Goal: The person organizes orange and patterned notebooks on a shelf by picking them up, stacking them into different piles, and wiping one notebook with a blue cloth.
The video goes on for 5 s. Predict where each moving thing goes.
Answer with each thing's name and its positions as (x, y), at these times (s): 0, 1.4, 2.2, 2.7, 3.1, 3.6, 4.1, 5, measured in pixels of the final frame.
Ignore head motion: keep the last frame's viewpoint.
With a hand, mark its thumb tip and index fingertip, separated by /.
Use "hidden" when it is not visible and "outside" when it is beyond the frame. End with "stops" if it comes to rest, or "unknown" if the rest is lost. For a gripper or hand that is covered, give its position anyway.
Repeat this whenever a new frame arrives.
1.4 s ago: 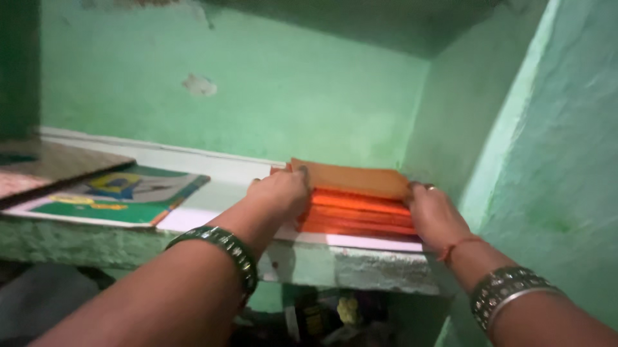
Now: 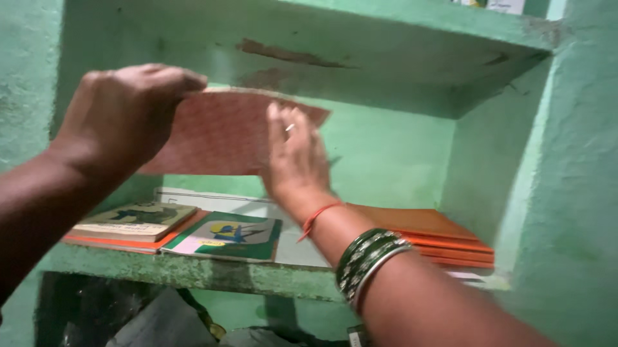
red and cream patterned notebook: (227, 133) (413, 130) (417, 143) (382, 207) (381, 207) (391, 227) stops
green, orange and blue geometry notebook: (227, 236) (227, 236) (227, 236) (227, 236) (227, 236) (229, 222) (252, 168) (351, 138)
left hand: (180, 83)/(195, 84) (340, 77)/(355, 76) (360, 167)/(367, 162) (382, 231)/(358, 223) (371, 233)/(351, 204) (272, 255)/(245, 258) (214, 123)/(213, 131) (307, 136)/(302, 152)
right hand: (283, 149)/(274, 103) (479, 110)/(446, 93) (466, 172)/(448, 154) (425, 230)/(434, 227) (421, 222)/(435, 205) (326, 238)/(319, 205) (323, 228)/(322, 184) (406, 150)/(386, 131)

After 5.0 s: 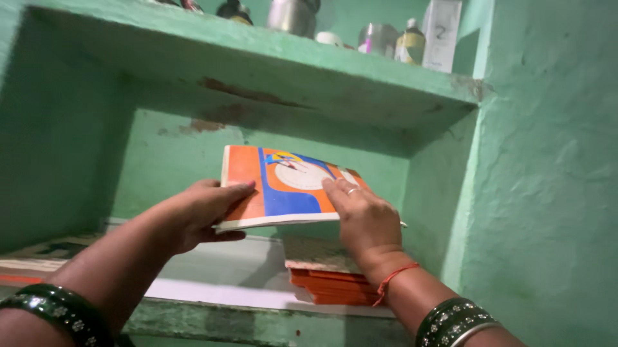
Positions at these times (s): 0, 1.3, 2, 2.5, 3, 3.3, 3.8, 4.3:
green, orange and blue geometry notebook: (295, 188) (379, 185) (351, 255) (354, 265) stops
orange labelled notebook and beige book bundle: (43, 258) (43, 258) (43, 258) (43, 258) (43, 258) (45, 261) (27, 278) (29, 283)
left hand: (252, 184)/(251, 198) (304, 167)/(324, 155) (352, 265)/(344, 265) (310, 241)/(298, 226) (156, 266)/(138, 242) (122, 285)/(90, 282) (92, 276)/(89, 266) outside/(110, 275)
right hand: (346, 201)/(328, 182) (392, 190)/(436, 148) (401, 267)/(405, 271) (383, 264)/(397, 243) (171, 272)/(180, 240) (131, 310)/(154, 288) (130, 328)/(157, 292) (129, 341)/(159, 287)

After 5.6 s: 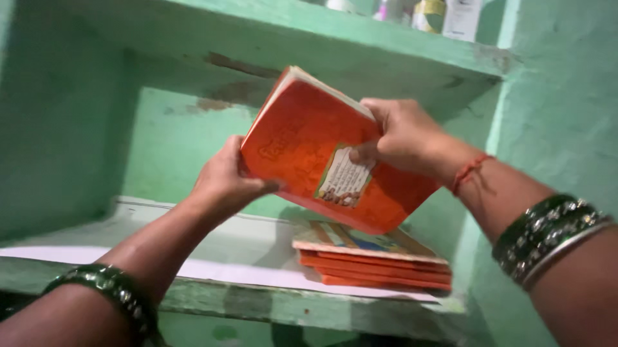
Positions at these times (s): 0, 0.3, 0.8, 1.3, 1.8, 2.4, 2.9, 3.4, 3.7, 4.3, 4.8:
orange labelled notebook and beige book bundle: (333, 154) (376, 176) (356, 235) (358, 243) (362, 240) (362, 236) (351, 235) stops
left hand: (280, 187)/(256, 143) (341, 180)/(333, 168) (348, 225)/(320, 236) (355, 259)/(344, 242) (356, 245)/(344, 237) (319, 253)/(320, 229) (191, 278)/(204, 251) outside outside outside outside
right hand: (352, 154)/(350, 127) (392, 166)/(392, 135) (399, 270)/(400, 249) (395, 265)/(403, 255) (402, 259)/(406, 247) (405, 254)/(420, 245) (244, 264)/(253, 248) outside outside outside outside

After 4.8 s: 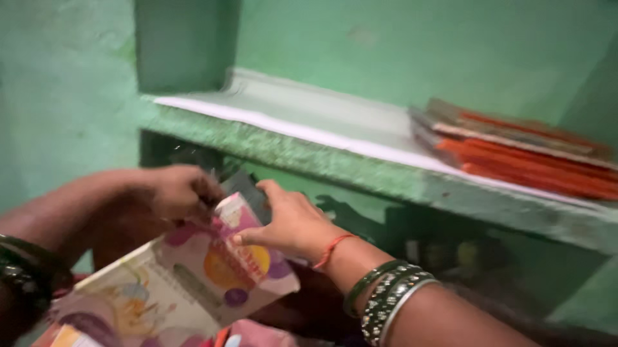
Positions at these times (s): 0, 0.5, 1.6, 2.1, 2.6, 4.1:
pink and white printed book: (183, 280) (573, 114) outside outside outside hidden
left hand: (215, 228)/(226, 222) (505, 122)/(496, 104) outside outside outside unknown
right hand: (243, 244)/(265, 188) (597, 80)/(561, 75) outside outside outside unknown

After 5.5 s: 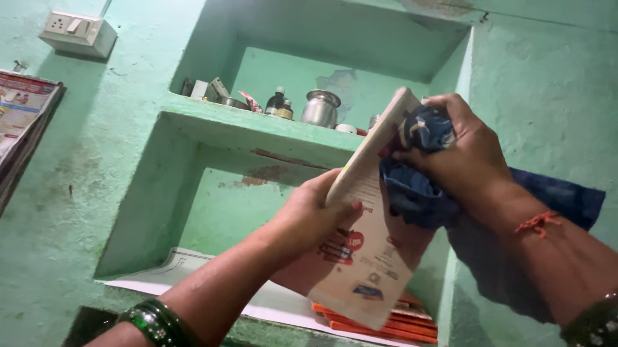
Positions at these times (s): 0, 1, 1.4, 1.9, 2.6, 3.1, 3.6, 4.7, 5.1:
pink and white printed book: (365, 212) (376, 217) (380, 204) (341, 254) (360, 252) (348, 256) (345, 312) (365, 237) (382, 266)
blue cloth: (444, 178) (462, 221) (462, 227) (394, 244) (434, 251) (435, 256) (414, 273) (409, 202) (417, 207)
left hand: (360, 205)/(363, 175) (342, 221)/(338, 206) (334, 209)/(335, 201) (347, 222)/(356, 206) (340, 217)/(348, 203) (337, 226)/(344, 210) (367, 257)/(372, 237) (348, 219)/(351, 197) (354, 213)/(356, 210)
right hand: (395, 159)/(421, 111) (443, 167)/(453, 153) (475, 161)/(469, 156) (376, 187)/(388, 172) (401, 180)/(411, 183) (397, 224)/(408, 207) (392, 238)/(383, 216) (377, 181)/(415, 145) (412, 192)/(429, 161)

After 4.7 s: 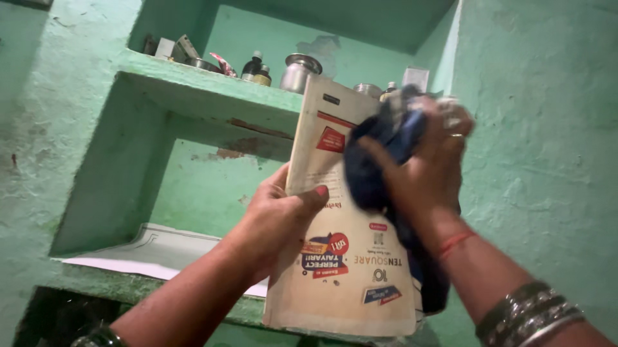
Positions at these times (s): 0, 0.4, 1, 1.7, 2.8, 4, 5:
pink and white printed book: (343, 212) (361, 242) (327, 229) (326, 198) (342, 256) (348, 257) (349, 260)
blue cloth: (391, 173) (400, 179) (439, 293) hidden hidden hidden hidden
left hand: (324, 192)/(329, 169) (331, 186)/(334, 183) (322, 161)/(324, 152) (290, 141)/(287, 137) (315, 242)/(298, 243) (322, 253)/(318, 252) (323, 257)/(323, 252)
right hand: (357, 151)/(399, 111) (394, 162)/(413, 129) (440, 293)/(452, 248) (375, 236)/(373, 230) (373, 260)/(368, 260) (379, 274)/(383, 268) (383, 281)/(385, 270)

